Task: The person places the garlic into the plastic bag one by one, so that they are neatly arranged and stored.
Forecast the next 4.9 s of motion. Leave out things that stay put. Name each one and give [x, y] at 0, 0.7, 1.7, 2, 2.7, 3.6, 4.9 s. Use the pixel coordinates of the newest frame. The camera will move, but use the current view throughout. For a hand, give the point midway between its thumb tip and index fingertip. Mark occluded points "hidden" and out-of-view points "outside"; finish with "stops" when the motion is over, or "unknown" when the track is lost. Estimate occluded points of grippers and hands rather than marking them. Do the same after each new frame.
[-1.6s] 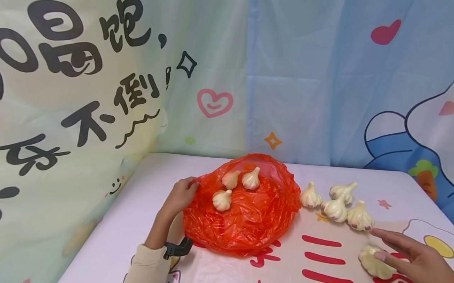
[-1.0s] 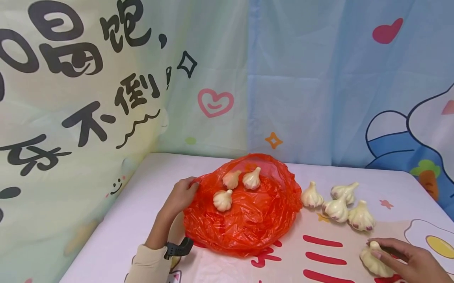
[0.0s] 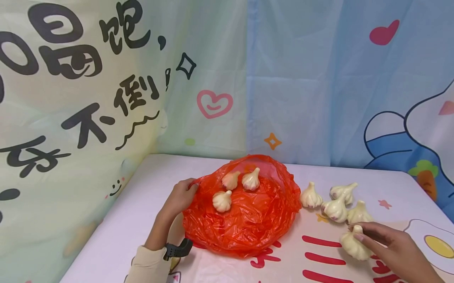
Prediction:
white garlic bulb: [356, 244] [338, 231] [309, 212] [298, 207] [281, 200] [263, 190] [240, 198]
right hand: [355, 227] [343, 212] [316, 195] [307, 190] [286, 184] [269, 176] [247, 184]

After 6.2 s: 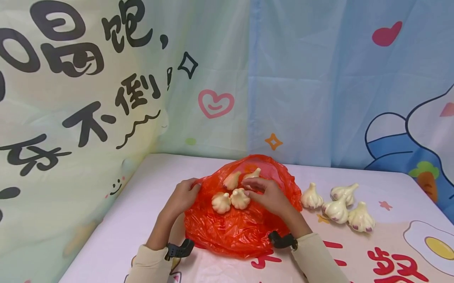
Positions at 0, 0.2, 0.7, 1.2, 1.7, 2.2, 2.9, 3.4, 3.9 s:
white garlic bulb: [311, 198] [311, 198] [311, 198] [311, 198] [311, 198] [310, 198] [310, 192] [311, 184] [309, 180]
right hand: [249, 186] [253, 182] [279, 170] [303, 167] [311, 172] [311, 180] [313, 177] [318, 169] [319, 165]

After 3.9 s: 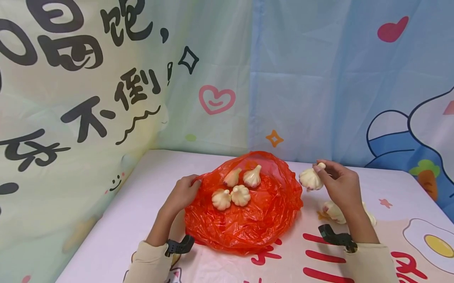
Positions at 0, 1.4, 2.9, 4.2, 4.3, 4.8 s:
white garlic bulb: [311, 178] [267, 178] [261, 193] stops
right hand: [320, 162] [275, 163] [265, 178] [273, 169] [274, 169] [287, 173]

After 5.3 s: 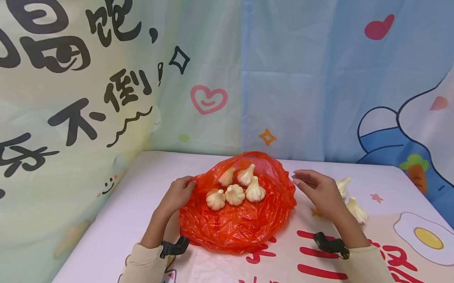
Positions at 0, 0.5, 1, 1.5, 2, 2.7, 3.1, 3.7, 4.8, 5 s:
white garlic bulb with purple spots: [357, 211] [357, 211] [357, 211] [357, 211] [353, 213] [355, 216] [358, 213] [361, 205] [321, 198] [315, 198]
right hand: [298, 176] [322, 182] [352, 189] [360, 196] [351, 200] [358, 200] [363, 198] [364, 190] [325, 182] [318, 181]

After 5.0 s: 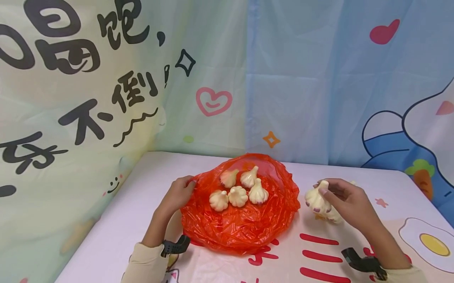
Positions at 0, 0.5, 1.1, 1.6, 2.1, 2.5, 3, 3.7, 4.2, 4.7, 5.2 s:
white garlic bulb with purple spots: [319, 200] [296, 197] [274, 193] [258, 195] [246, 199] [237, 205] [230, 206] [223, 219] stops
right hand: [322, 184] [301, 184] [280, 181] [263, 183] [250, 187] [240, 193] [231, 196] [225, 209] [228, 203] [232, 203] [246, 193]

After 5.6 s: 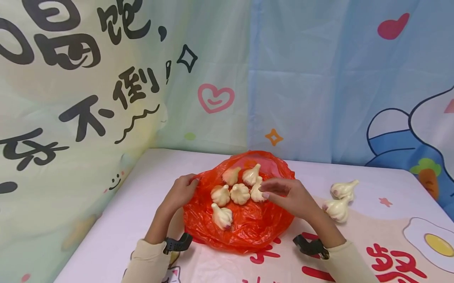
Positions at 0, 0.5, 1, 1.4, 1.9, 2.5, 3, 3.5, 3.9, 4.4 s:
white garlic bulb: [337, 210] [337, 210] [337, 210] [337, 210] [337, 210] [336, 210] [335, 211] [335, 211] [336, 208] [325, 204]
right hand: [267, 189] [288, 188] [313, 189] [340, 187] [354, 189] [344, 194] [343, 196] [343, 195] [345, 193] [332, 188]

